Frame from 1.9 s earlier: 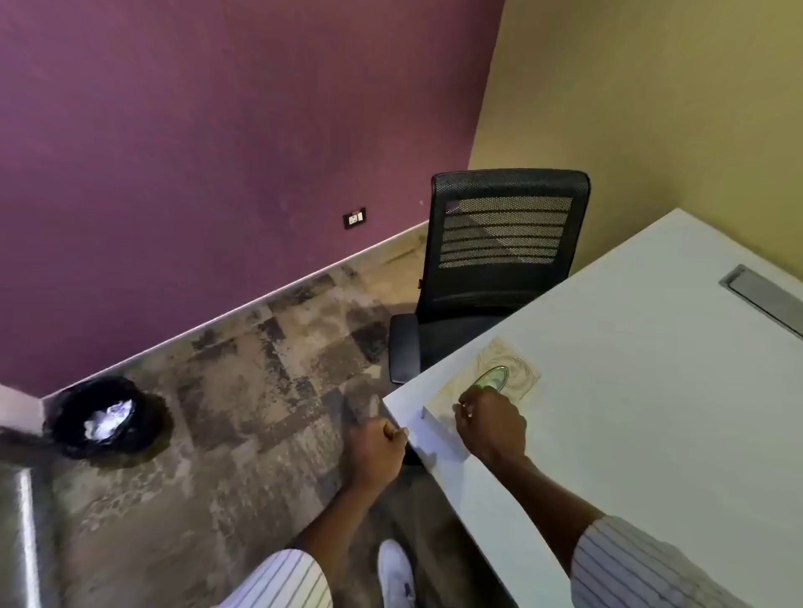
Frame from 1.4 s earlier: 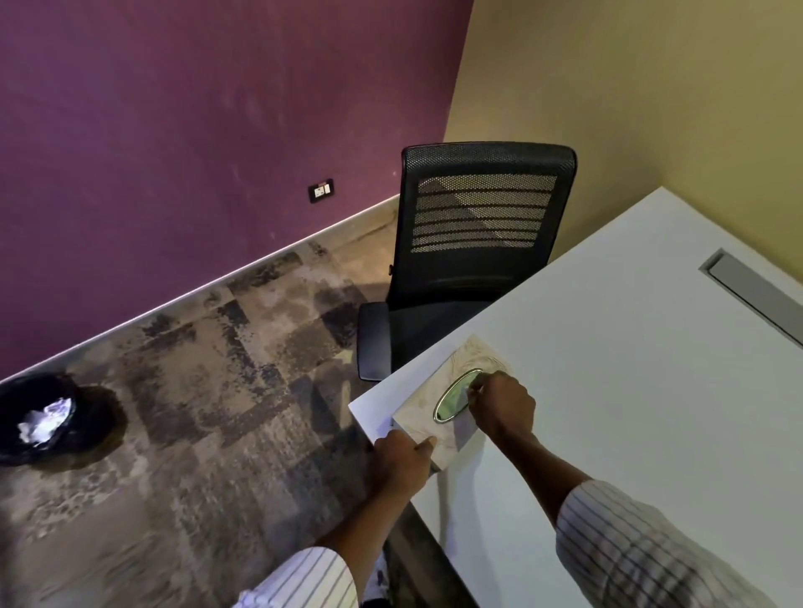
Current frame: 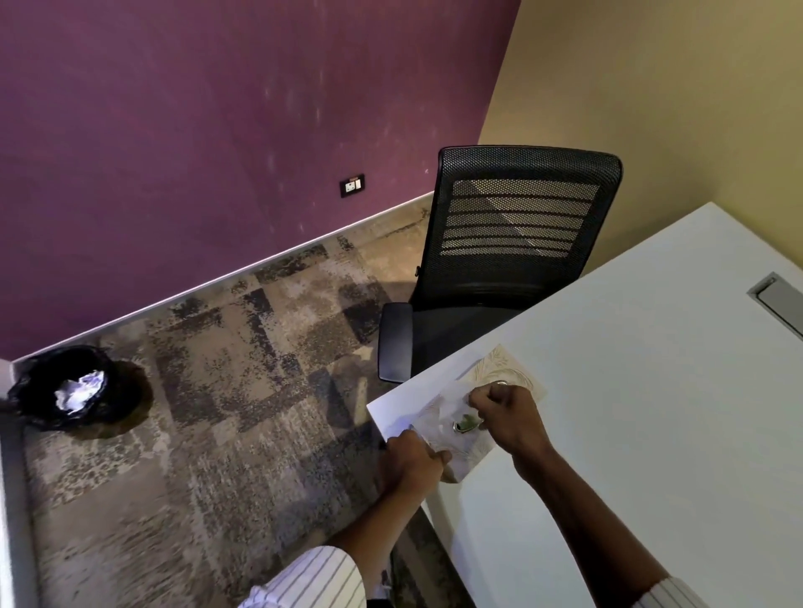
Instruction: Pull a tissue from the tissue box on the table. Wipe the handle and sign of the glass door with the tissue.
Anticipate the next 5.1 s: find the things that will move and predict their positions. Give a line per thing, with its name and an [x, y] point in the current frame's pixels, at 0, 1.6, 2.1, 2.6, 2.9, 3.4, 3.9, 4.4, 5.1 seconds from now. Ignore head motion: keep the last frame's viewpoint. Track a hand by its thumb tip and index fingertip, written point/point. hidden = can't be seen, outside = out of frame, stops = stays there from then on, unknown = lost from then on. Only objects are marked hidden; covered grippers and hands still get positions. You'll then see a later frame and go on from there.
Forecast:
white paper tissue: [449, 409] outside outside outside hidden hidden hidden hidden hidden
left hand: [451, 452]/[420, 440] outside unknown

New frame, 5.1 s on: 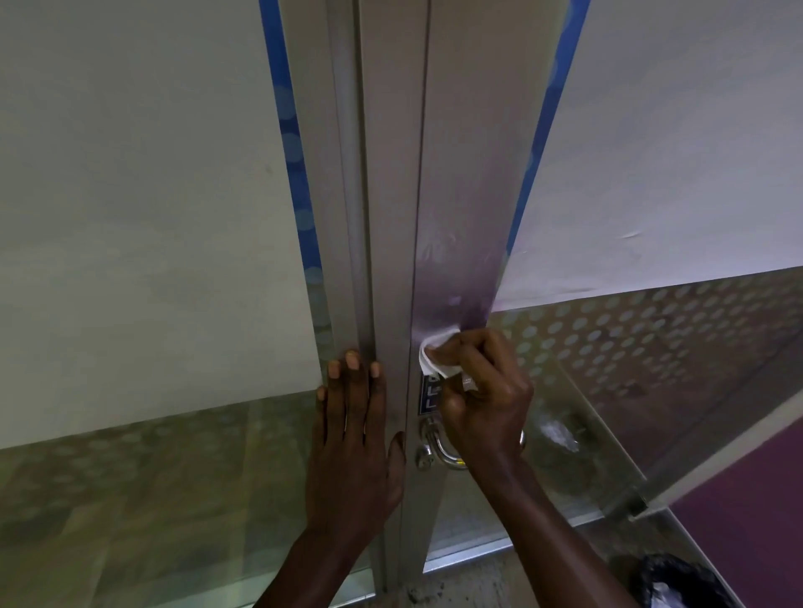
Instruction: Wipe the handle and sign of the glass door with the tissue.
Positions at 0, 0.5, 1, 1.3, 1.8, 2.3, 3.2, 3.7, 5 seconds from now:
white paper tissue: [440, 355] [460, 358] [461, 367] [478, 297] [472, 333] [469, 372] [458, 373] [436, 313] [452, 413]
right hand: [465, 379]/[441, 353] [474, 376]/[460, 358] [471, 384]/[460, 372] [482, 309]/[480, 297] [474, 343]/[473, 325] [473, 388]/[464, 362] [461, 385]/[454, 369] [444, 321]/[443, 304] [460, 419]/[450, 410]

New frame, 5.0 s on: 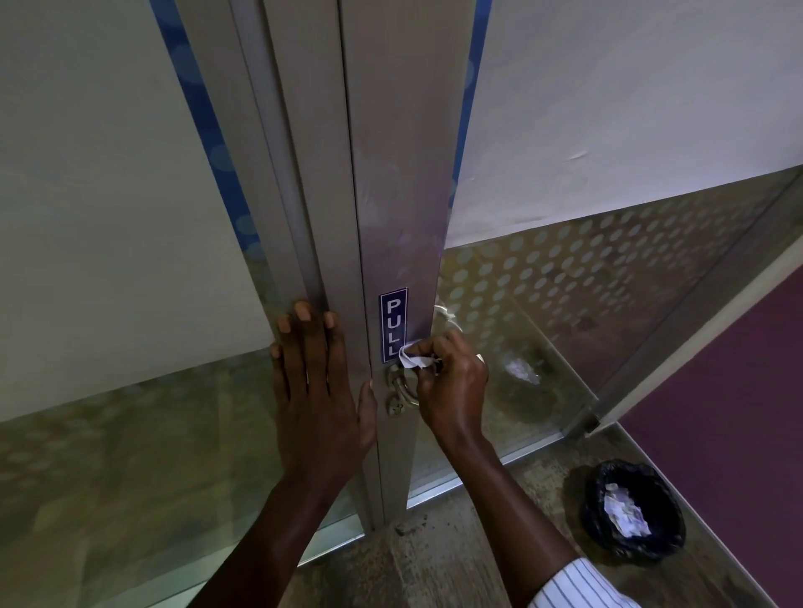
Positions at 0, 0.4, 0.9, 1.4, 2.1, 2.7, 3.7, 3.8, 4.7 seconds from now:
white paper tissue: [415, 357] [408, 388] [423, 388] [423, 390] [466, 373] [470, 372] [480, 360] [477, 356] [470, 368]
right hand: [423, 363]/[413, 355] [440, 409]/[414, 398] [430, 424]/[414, 414] [440, 418]/[414, 400] [483, 393]/[458, 378] [492, 397]/[476, 375] [481, 362]/[489, 355] [478, 360]/[481, 349] [476, 406]/[466, 375]

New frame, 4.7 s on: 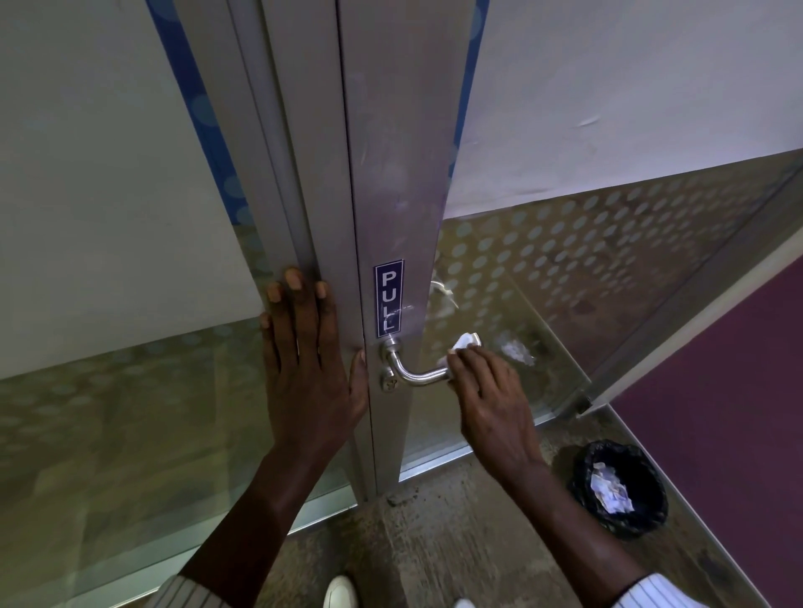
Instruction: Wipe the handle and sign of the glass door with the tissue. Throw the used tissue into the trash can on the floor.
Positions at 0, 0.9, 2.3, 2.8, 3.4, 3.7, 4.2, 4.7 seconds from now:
white paper tissue: [465, 345] [420, 376] [428, 360] [393, 365] [468, 343] [489, 384] [607, 519] [740, 585]
left hand: [355, 342]/[307, 285] [356, 342]/[309, 286] [357, 340]/[309, 285] [360, 346]/[311, 285] [370, 359]/[316, 289] [391, 396]/[343, 323] [604, 528]/[557, 467] [729, 588]/[716, 570]
right hand: [470, 383]/[461, 352] [437, 378]/[423, 371] [456, 430]/[421, 371] [417, 390]/[401, 375] [506, 390]/[485, 341] [498, 393]/[499, 381] [620, 523]/[613, 508] outside/[767, 590]

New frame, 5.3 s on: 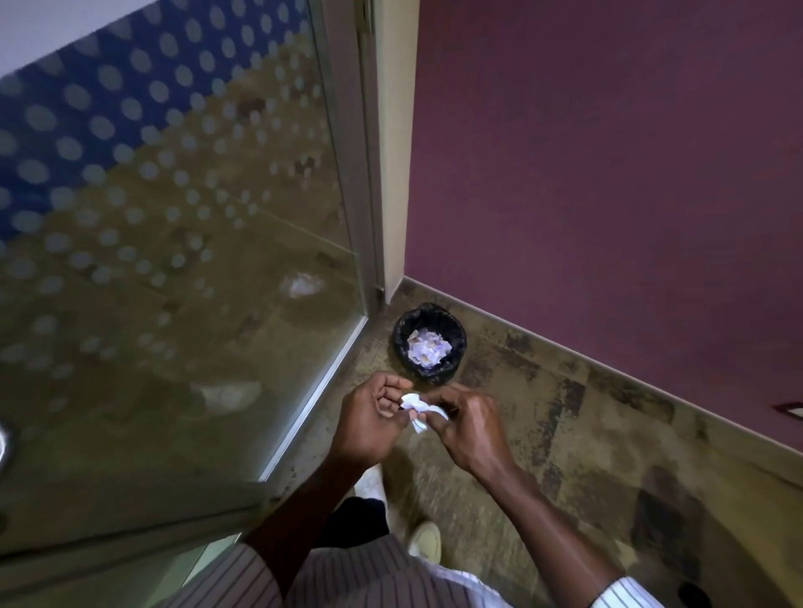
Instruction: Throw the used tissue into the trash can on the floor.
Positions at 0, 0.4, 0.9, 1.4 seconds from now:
white paper tissue: [420, 409] [421, 367] [435, 345] [433, 328]
left hand: [412, 416]/[408, 391] [384, 369]/[376, 365] [382, 371]/[374, 374] [384, 384]/[380, 386]
right hand: [422, 413]/[422, 403] [436, 372]/[432, 366] [442, 346]/[441, 342] [438, 328]/[436, 326]

